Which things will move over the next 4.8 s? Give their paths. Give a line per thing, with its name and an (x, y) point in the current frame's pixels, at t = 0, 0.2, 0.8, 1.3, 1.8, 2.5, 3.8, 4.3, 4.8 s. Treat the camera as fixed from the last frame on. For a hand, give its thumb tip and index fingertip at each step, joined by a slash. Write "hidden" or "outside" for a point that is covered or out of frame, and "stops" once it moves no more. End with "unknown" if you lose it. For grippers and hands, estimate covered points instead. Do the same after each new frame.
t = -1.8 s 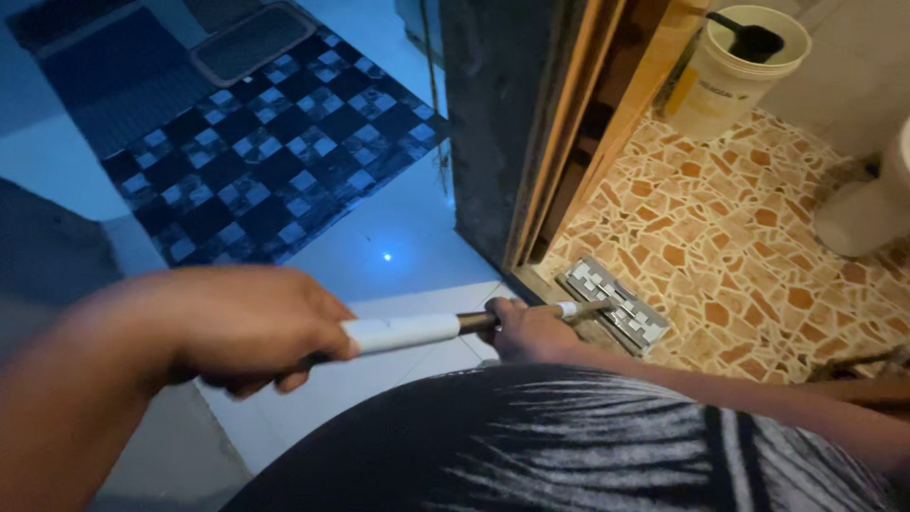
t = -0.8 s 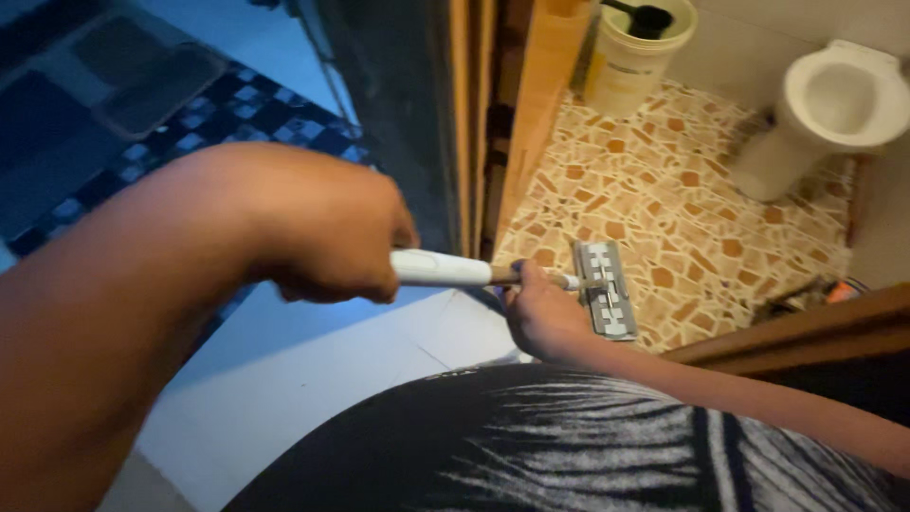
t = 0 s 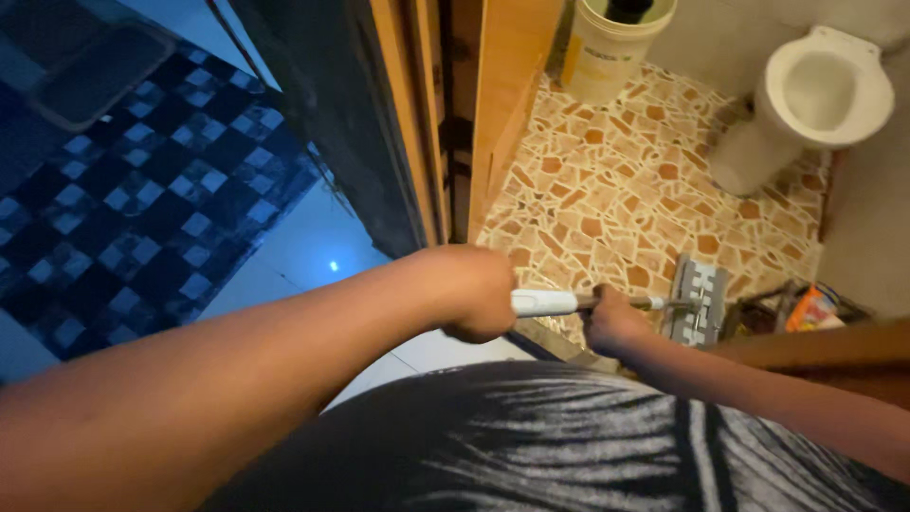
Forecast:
flat mop with white grip and grey head: (586, 302) (553, 275) (556, 177) (589, 150) (719, 198) (682, 201) (409, 353) (363, 426) (343, 443)
left hand: (489, 319)/(492, 317) (449, 306)/(465, 302) (536, 246)/(534, 231) (591, 210)/(586, 195) (673, 204)/(669, 200) (628, 206)/(608, 221) (272, 424)/(273, 453) outside outside
right hand: (583, 313)/(600, 292) (548, 287)/(563, 262) (531, 218)/(544, 165) (551, 192)/(567, 154) (681, 225)/(707, 196) (641, 224)/(674, 187) (421, 366)/(422, 316) (394, 414)/(398, 384) (386, 426)/(389, 402)

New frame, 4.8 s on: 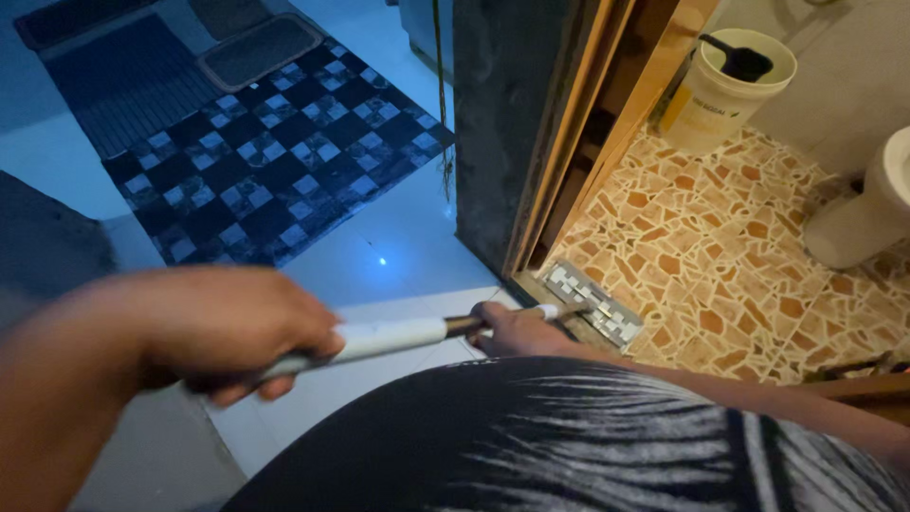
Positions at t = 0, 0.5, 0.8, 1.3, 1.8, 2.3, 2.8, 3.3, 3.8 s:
flat mop with white grip and grey head: (462, 324) (495, 331) (549, 319) (549, 316) (628, 308) (630, 312) (692, 212) (803, 195) (869, 144)
left hand: (339, 330)/(341, 356) (363, 337)/(374, 364) (455, 311)/(430, 342) (464, 296)/(452, 323) (557, 294)/(541, 299) (559, 278)/(543, 284) (635, 244)/(635, 255) (774, 164)/(732, 176) (714, 185)/(685, 194)
right hand: (478, 341)/(480, 325) (504, 349)/(507, 328) (550, 337)/(557, 327) (547, 332)/(555, 321) (614, 329)/(629, 309) (617, 335)/(631, 322) (672, 231)/(680, 233) (770, 221)/(752, 230) (843, 172)/(835, 181)

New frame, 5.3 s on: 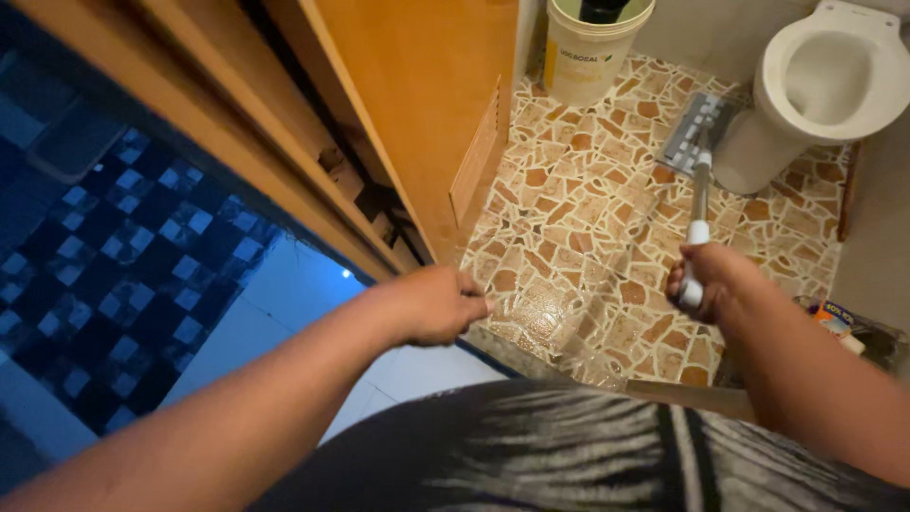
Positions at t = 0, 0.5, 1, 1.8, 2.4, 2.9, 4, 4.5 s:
flat mop with white grip and grey head: (701, 202) (683, 227) (572, 278) (510, 340) (569, 445) (641, 461) (778, 318) (816, 281)
left hand: (491, 310)/(480, 315) (480, 337)/(461, 349) (451, 358)/(444, 364) (384, 441)/(387, 434) (407, 482)/(406, 466) (403, 476)/(401, 466) (449, 413)/(444, 410) (481, 403)/(471, 404)
right hand: (681, 248)/(682, 253) (676, 285)/(680, 281) (590, 382)/(601, 343) (522, 428)/(530, 426) outside outside (745, 377)/(726, 361) (785, 313)/(775, 307)

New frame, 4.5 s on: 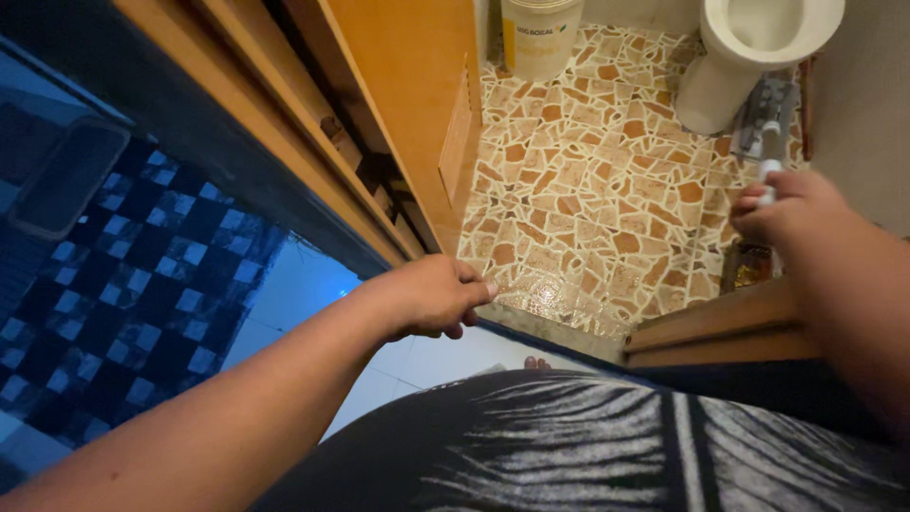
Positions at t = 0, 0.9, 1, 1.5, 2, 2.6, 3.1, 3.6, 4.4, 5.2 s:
flat mop with white grip and grey head: (769, 154) (724, 238) (719, 255) (580, 356) (610, 255) (667, 93) (644, 99) (580, 251) (386, 402) (480, 369)
left hand: (495, 290)/(484, 303) (410, 349)/(408, 356) (393, 368)/(394, 371) (387, 405)/(385, 405) (403, 365)/(401, 368) (445, 279)/(442, 300) (475, 271)/(469, 284) (439, 346)/(437, 353) outside (315, 508)/(316, 475)
right hand: (747, 189)/(738, 185) (690, 265)/(697, 267) (699, 270)/(708, 275) (543, 398)/(540, 405) (606, 293)/(608, 299) (666, 125)/(670, 125) (661, 140)/(667, 145) (572, 310)/(583, 311) (429, 407)/(432, 335) (503, 342)/(512, 322)

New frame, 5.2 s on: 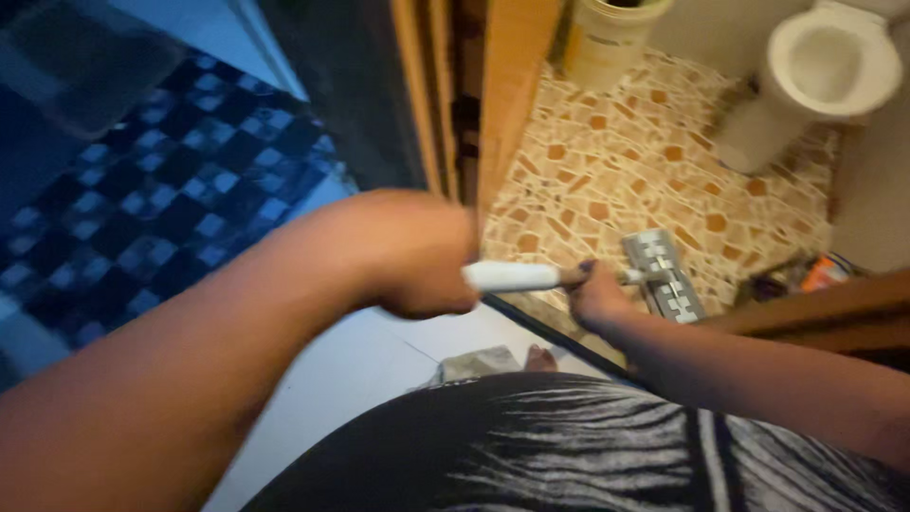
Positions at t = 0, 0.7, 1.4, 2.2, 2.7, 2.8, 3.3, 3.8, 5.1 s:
flat mop with white grip and grey head: (572, 276) (492, 289) (494, 321) (493, 272) (475, 200) (497, 186) (713, 175) (759, 175) (684, 183)
left hand: (461, 301)/(453, 288) (361, 315)/(352, 314) (361, 383)/(342, 361) (333, 336)/(325, 340) (335, 250)/(335, 255) (381, 221)/(378, 230) (654, 161)/(650, 164) (692, 160)/(691, 158) (640, 210)/(619, 210)
right hand: (570, 284)/(582, 270) (500, 291)/(517, 274) (505, 326)/(518, 302) (514, 246)/(502, 255) (472, 221)/(487, 191) (492, 207)/(509, 181) (678, 193)/(696, 194) (696, 202)/(747, 183) (647, 214)/(665, 183)

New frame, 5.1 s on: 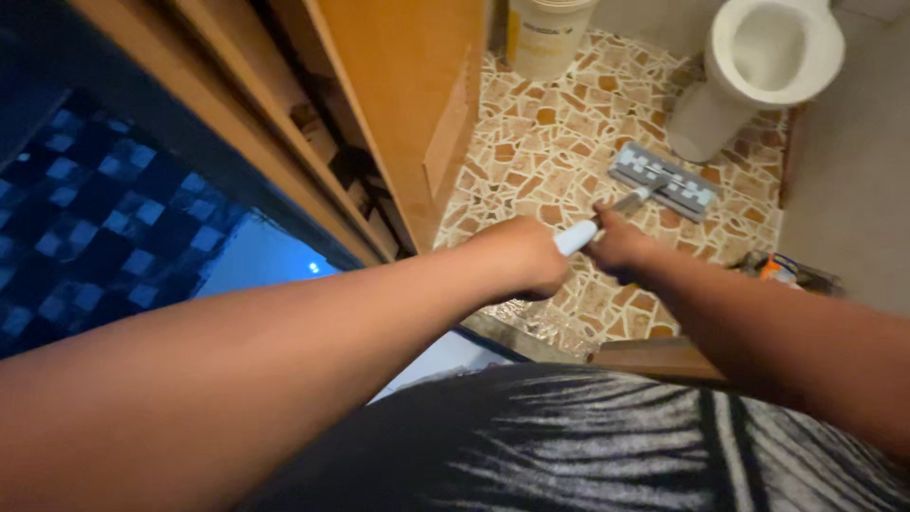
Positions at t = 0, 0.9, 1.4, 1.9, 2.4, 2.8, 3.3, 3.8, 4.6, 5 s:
flat mop with white grip and grey head: (601, 222) (327, 442) outside outside outside (313, 473) (291, 368) (406, 295) (556, 261) (591, 194)
left hand: (551, 272)/(532, 267) outside outside outside outside outside outside (132, 391)/(216, 337) (414, 272)/(432, 268) (497, 208)/(500, 205)
right hand: (572, 249)/(589, 209) (389, 452)/(388, 376) (359, 494)/(376, 423) (397, 475)/(426, 415) (322, 479)/(347, 416) (353, 398)/(382, 354) (335, 323)/(353, 279) (440, 295)/(460, 264) (552, 275)/(576, 255) (579, 216)/(593, 195)

